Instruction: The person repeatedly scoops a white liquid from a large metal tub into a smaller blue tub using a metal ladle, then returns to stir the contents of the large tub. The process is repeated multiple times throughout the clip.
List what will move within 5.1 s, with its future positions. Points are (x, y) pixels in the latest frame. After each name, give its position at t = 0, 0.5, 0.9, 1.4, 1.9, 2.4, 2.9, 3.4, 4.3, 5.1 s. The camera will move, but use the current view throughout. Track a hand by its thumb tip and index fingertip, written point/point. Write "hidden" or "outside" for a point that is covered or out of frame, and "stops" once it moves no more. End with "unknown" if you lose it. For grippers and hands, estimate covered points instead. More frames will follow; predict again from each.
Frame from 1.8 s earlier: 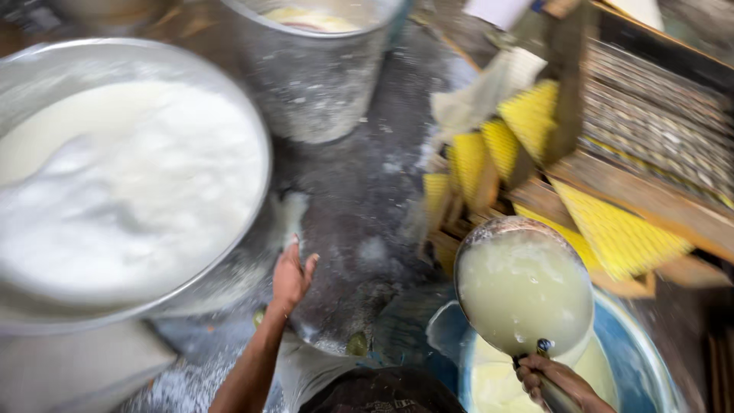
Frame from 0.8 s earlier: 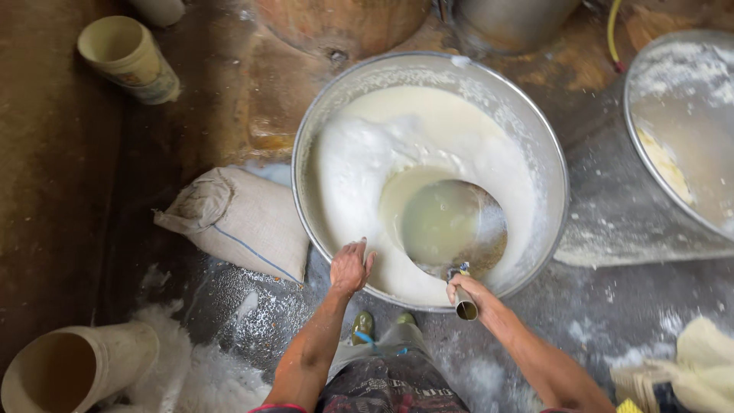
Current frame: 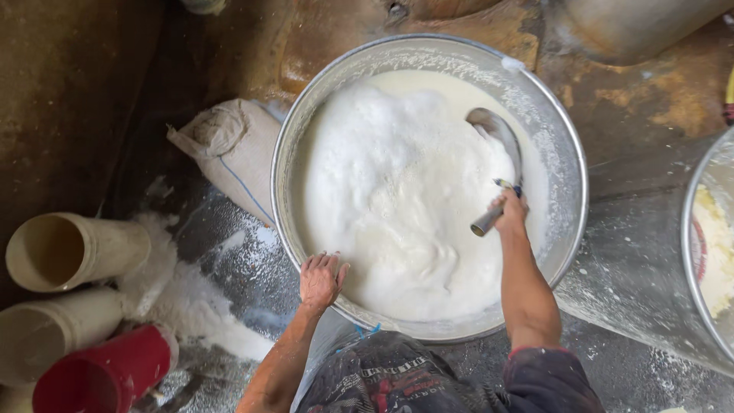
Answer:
large metal ladle: (502, 155) (418, 120) (376, 145) (438, 188) (513, 232) (449, 145) (363, 122) (412, 172) (482, 204) (374, 121)
right hand: (503, 188)/(510, 187) (421, 139)/(429, 134) (392, 168)/(407, 142) (456, 216)/(472, 188) (509, 273)/(516, 271) (449, 187)/(453, 193) (384, 153)/(392, 137) (430, 198)/(446, 171) (477, 252)/(480, 254) (390, 153)/(403, 134)

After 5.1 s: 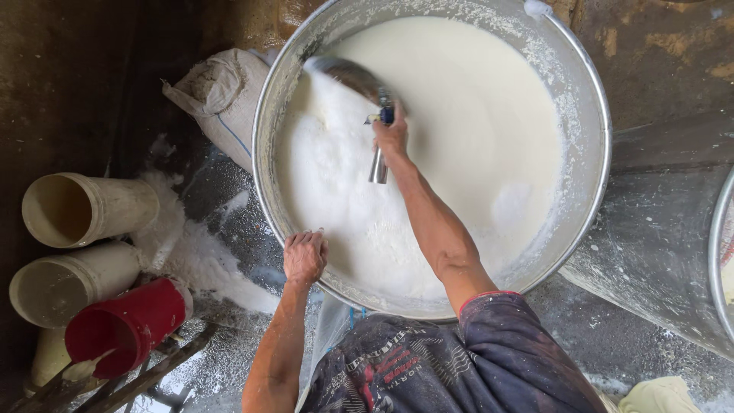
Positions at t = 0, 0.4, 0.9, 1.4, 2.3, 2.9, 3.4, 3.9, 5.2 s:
large metal ladle: (358, 84) (382, 135) (480, 203) (487, 196) (374, 81) (443, 162) (513, 222) (465, 153) (425, 168)
right hand: (374, 122)/(392, 100) (397, 165)/(414, 133) (485, 241)/(518, 222) (472, 243)/(475, 245) (393, 118)/(411, 97) (453, 187)/(475, 160) (505, 269)/(527, 256) (460, 199)/(463, 200) (439, 189)/(459, 163)

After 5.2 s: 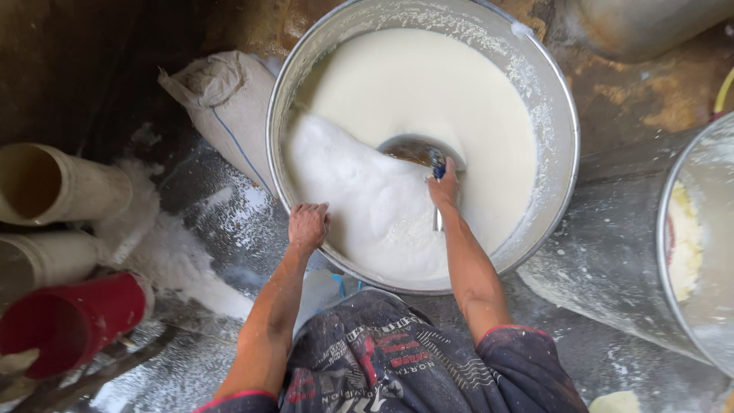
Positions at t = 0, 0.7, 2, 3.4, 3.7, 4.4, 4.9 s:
large metal ladle: (420, 156) (462, 195) (392, 131) (435, 217) (539, 402) outside outside
left hand: (327, 215)/(326, 209) (326, 216)/(325, 214) (322, 214)/(320, 207) (360, 215)/(364, 203) (430, 314)/(442, 302) outside outside
right hand: (431, 176)/(451, 153) (455, 237)/(458, 241) (409, 152)/(421, 126) (431, 299)/(462, 280) outside outside outside

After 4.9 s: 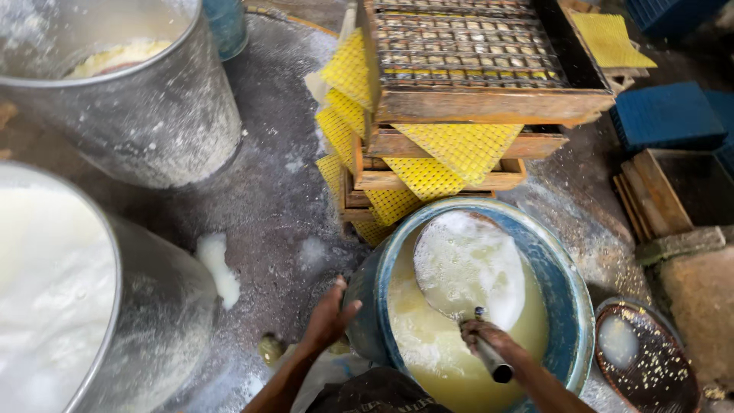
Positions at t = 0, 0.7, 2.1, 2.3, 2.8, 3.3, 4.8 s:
large metal ladle: (468, 271) (354, 348) (353, 247) (463, 245) (473, 290) (429, 273) (264, 299)
left hand: (357, 304)/(339, 279) outside (248, 310)/(247, 294) (366, 315)/(371, 295) (393, 322)/(400, 303) (234, 347)/(222, 330) outside
right hand: (471, 322)/(467, 321) (401, 405)/outside (366, 285)/(364, 289) (461, 292)/(461, 292) (442, 330)/(437, 332) (445, 335)/(448, 338) (272, 362)/(273, 358)

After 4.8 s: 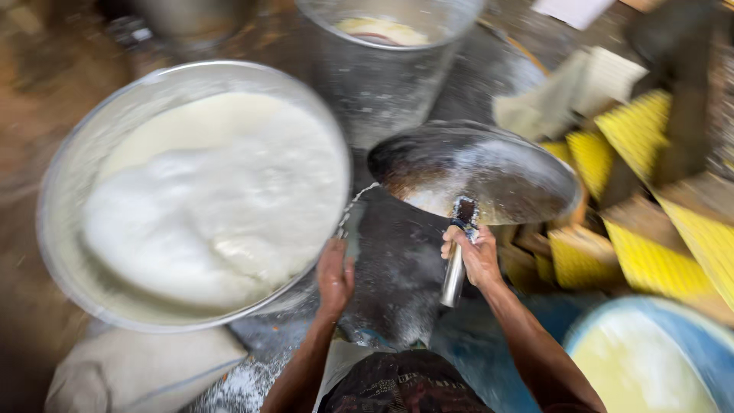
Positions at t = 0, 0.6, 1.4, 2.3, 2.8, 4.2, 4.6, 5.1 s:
large metal ladle: (473, 178) (687, 294) (617, 283) (345, 266) (302, 217) (147, 253) (196, 245) (276, 192)
left hand: (348, 258)/(341, 241) (570, 297)/(588, 287) (487, 248)/(494, 232) (228, 342)/(214, 336) (233, 328)/(224, 328) (261, 331)/(250, 345) (256, 327)/(246, 338) (263, 324)/(255, 329)
right hand: (454, 231)/(455, 229) (659, 332)/(676, 346) (601, 341)/(605, 344) (379, 317)/(385, 324) (341, 248)/(342, 249) (176, 245)/(159, 221) (229, 235)/(208, 212) (312, 200)/(307, 178)

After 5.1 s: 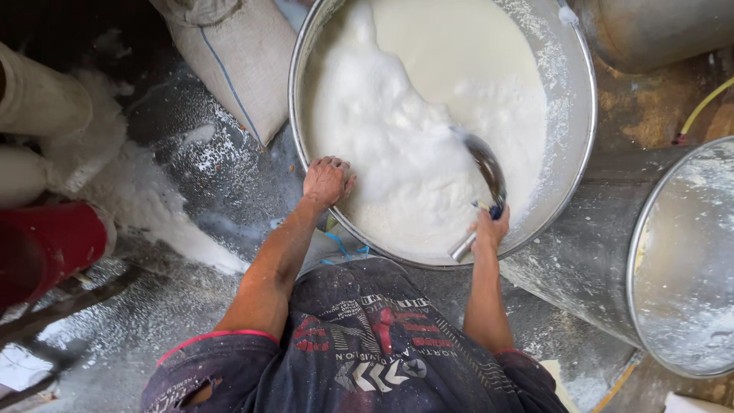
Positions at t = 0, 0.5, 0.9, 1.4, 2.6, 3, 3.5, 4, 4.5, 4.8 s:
large metal ladle: (486, 170) (494, 152) (471, 66) (395, 37) (499, 183) (482, 114) (447, 39) (416, 84) (482, 150) (504, 196)
right hand: (480, 212)/(504, 202) (467, 200)/(469, 207) (456, 116)/(458, 123) (404, 76)/(428, 55) (480, 228)/(485, 226) (459, 158)/(460, 165) (438, 79)/(442, 76) (421, 115)/(446, 89) (482, 185)/(512, 171) (482, 232)/(502, 226)

